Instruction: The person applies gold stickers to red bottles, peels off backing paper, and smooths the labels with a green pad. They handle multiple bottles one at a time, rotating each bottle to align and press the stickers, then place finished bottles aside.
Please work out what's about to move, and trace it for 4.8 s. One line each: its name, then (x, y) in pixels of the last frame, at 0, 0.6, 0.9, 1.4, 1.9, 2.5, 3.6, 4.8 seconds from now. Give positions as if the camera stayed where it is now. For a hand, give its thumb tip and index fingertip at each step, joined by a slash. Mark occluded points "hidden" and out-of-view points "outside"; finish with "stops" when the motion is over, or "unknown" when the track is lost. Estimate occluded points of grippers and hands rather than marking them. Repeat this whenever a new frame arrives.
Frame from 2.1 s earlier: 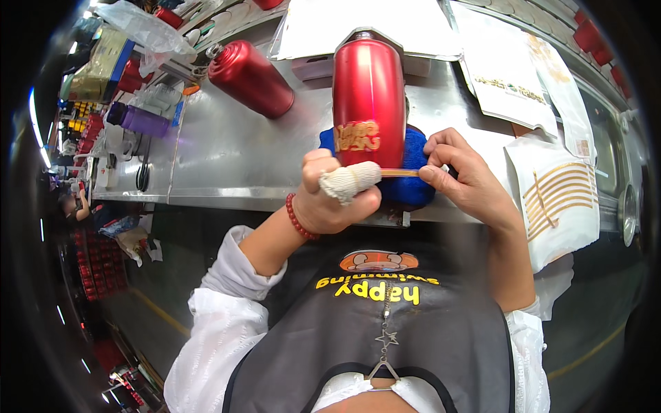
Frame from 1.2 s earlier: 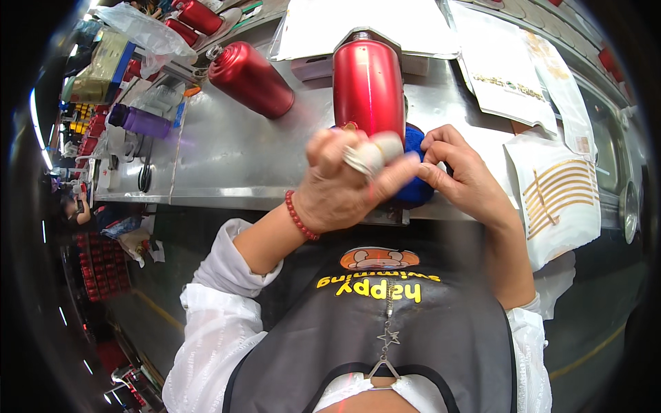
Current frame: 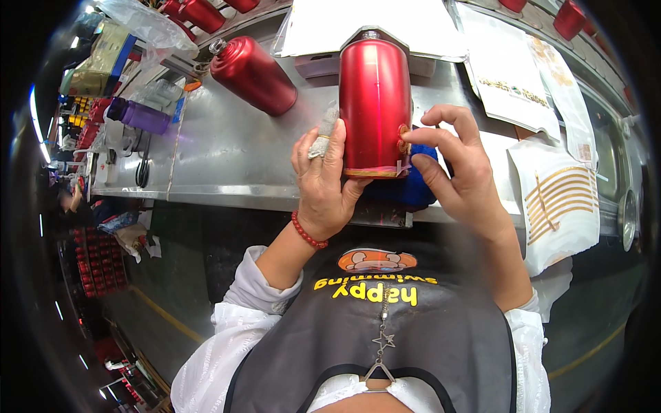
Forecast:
green smoothing pad: hidden (441, 142) (433, 150) (437, 152) (445, 174) (432, 175) (433, 155) hidden
left hand: (376, 177)/(339, 123) (378, 179)/(341, 122) (382, 179)/(349, 127) (382, 179)/(351, 126) (380, 173)/(352, 121) (382, 170)/(372, 125) (370, 170)/(367, 150) (369, 181)/(336, 124)
right hand: (418, 159)/(408, 140) (424, 172)/(405, 152) (416, 171)/(394, 159) (418, 176)/(400, 166) (441, 162)/(441, 151) (423, 171)/(416, 156) (416, 177)/(402, 161) (428, 190)/(409, 166)

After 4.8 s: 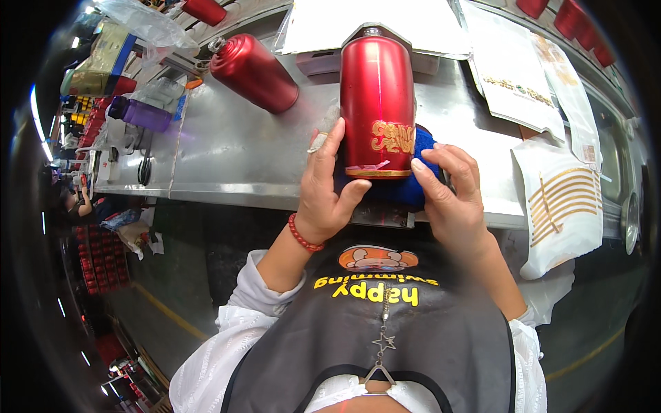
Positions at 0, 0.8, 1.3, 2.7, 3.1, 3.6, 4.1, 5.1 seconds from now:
green smoothing pad: hidden hidden hidden (468, 179) (412, 181) (419, 186) (419, 188) hidden
gold strip sticker: (378, 173) (383, 172) (387, 174) (357, 170) (378, 171) (371, 173) (373, 172) (380, 178)
left hand: (370, 181)/(337, 123) (382, 169)/(341, 111) (385, 166)/(341, 111) (402, 196)/(428, 186) (386, 171)/(371, 120) (370, 183)/(347, 131) (378, 176)/(339, 119) (300, 296)/(336, 37)
right hand: (430, 190)/(411, 165) (422, 196)/(397, 174) (419, 195)/(398, 172) (458, 175)/(467, 140) (410, 159)/(416, 148) (418, 165)/(420, 159) (417, 168)/(421, 162) unknown

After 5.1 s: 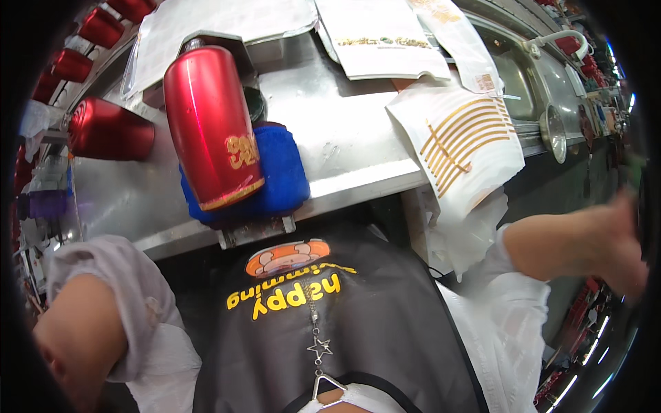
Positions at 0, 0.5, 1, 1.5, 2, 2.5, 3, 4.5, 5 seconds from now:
gold text sticker: (485, 83) (485, 83) (485, 83) (485, 83) (508, 75) (462, 53) (128, 76) (186, 116) (184, 115)

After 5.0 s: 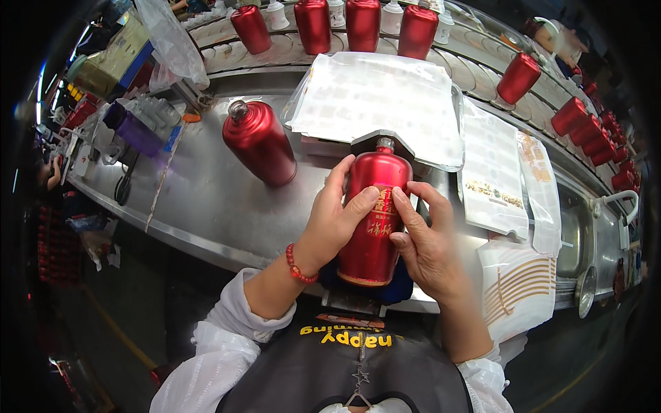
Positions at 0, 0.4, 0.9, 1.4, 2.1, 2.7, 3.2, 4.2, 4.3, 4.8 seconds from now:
red bottle with gold decals: (375, 215) (375, 215) (376, 215) (375, 215) (374, 213) (372, 217) (377, 219) (245, 318) (225, 334) (216, 405)
green smoothing pad: hidden hidden hidden (421, 206) (435, 224) (371, 239) (391, 215) hidden hidden hidden
gold text sticker: (381, 211) (383, 209) (383, 209) (382, 207) (379, 208) (381, 209) (389, 212) (273, 306) (255, 312) hidden
left hand: (370, 190)/(357, 161) (376, 197)/(354, 161) (372, 204)/(355, 163) (374, 205)/(352, 162) (370, 293)/(395, 243) (362, 297)/(337, 210) (375, 229)/(391, 182) (194, 291)/(202, 273) (175, 312)/(180, 295) (204, 409)/(206, 412)
right hand: (391, 233)/(395, 191) (391, 239)/(396, 195) (396, 237)/(401, 192) (412, 214)/(421, 191) (432, 213)/(440, 206) (387, 243)/(389, 238) (402, 220)/(406, 211) unknown

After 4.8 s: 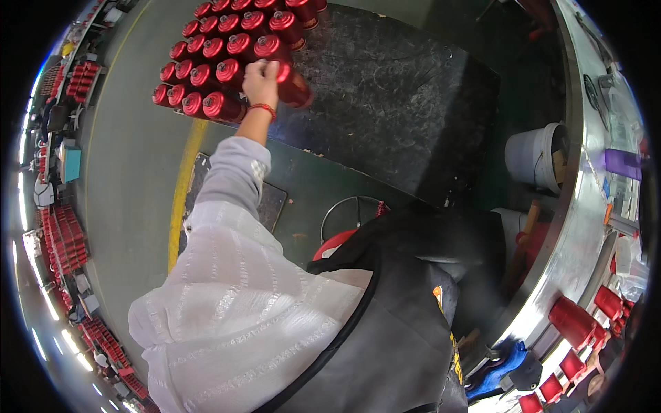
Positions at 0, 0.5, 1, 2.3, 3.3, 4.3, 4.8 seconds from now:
red bottle with gold decals: (290, 86) (258, 80) hidden hidden hidden hidden hidden
plain embossed red bottle: hidden hidden outside (512, 374) (509, 374) (508, 373) (508, 368)
large white cover sheet: (543, 368) (543, 368) (543, 368) (528, 329) (533, 349) (526, 384) outside
left hand: (277, 59)/(267, 60) (257, 63)/(239, 69) (525, 363)/(534, 357) (535, 366)/(524, 361) (535, 367)/(524, 365) (534, 366)/(524, 365) (537, 361)/(527, 365)
right hand: (511, 347)/(511, 345) (518, 391)/(519, 388) outside (534, 377)/(535, 376) (528, 378)/(534, 377) (536, 407)/(538, 402) outside

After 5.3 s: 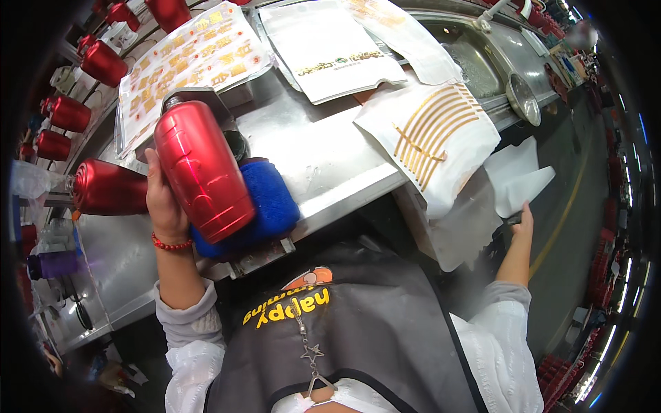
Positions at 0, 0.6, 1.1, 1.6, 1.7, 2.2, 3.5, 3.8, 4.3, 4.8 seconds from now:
plain embossed red bottle: (203, 168) (202, 175) (204, 180) (204, 178) (202, 176) (201, 172) (185, 170) (186, 168) stops
narrow white cover sheet: (328, 50) (328, 50) (326, 52) (322, 46) (347, 61) (343, 62) hidden hidden hidden hidden
left hand: (150, 154)/(179, 135) (145, 170)/(176, 143) (152, 177)/(181, 154) (153, 176)/(177, 150) (153, 172)/(177, 147) (153, 164)/(176, 141) (149, 165)/(184, 130) (155, 169)/(188, 136) (162, 165)/(188, 135) (133, 148)/(142, 125)
right hand: (522, 198)/(515, 197) (357, 8)/(352, 7) (343, 6)/(346, 6) (388, 36)/(390, 32) (413, 54)/(411, 50) (370, 37)/(367, 33) outside (224, 20)/(227, 9) (244, 2)/(251, 4) (236, 0)/outside

